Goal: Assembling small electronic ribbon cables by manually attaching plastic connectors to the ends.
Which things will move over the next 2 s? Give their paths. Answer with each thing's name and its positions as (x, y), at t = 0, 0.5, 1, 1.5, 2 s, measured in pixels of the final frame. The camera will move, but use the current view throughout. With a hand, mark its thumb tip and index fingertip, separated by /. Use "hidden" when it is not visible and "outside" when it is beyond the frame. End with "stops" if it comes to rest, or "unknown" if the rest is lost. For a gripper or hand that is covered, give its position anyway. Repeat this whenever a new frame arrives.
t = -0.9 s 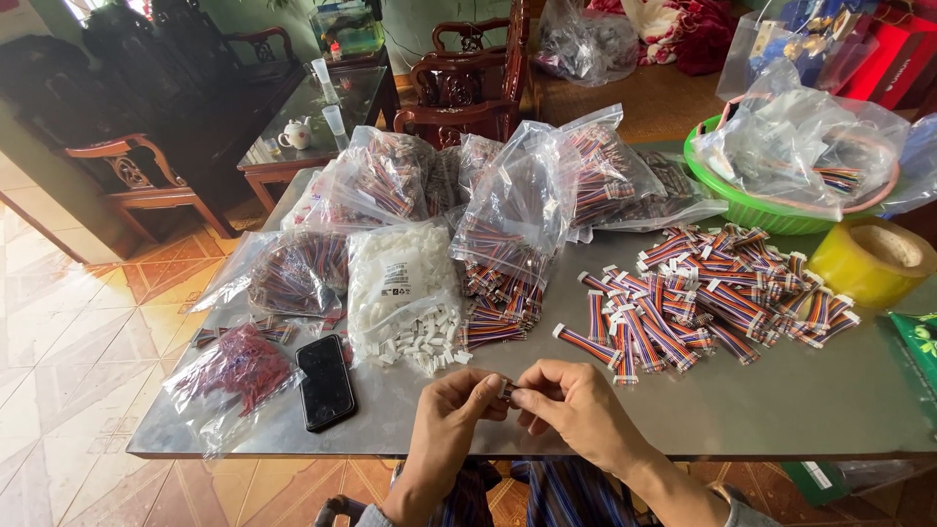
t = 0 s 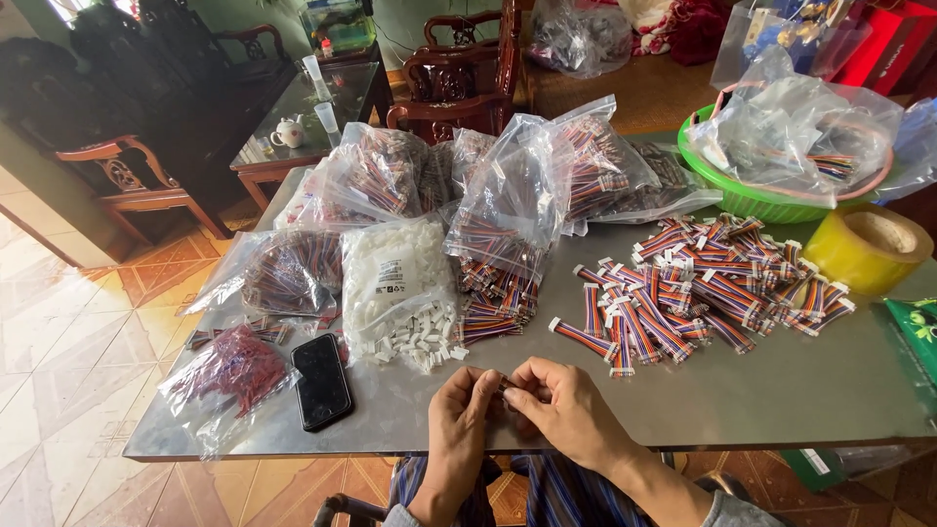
multicolored ribbon cable: (504, 385) (504, 381) (509, 377) (596, 329) (581, 322)
left hand: (495, 372)/(501, 391) (497, 374)/(500, 398) (497, 372)/(503, 389) (443, 335)/(461, 344) (520, 371)/(506, 343)
right hand: (506, 393)/(510, 402) (502, 387)/(510, 406) (504, 386)/(514, 409) (575, 338)/(584, 310) (509, 374)/(509, 374)

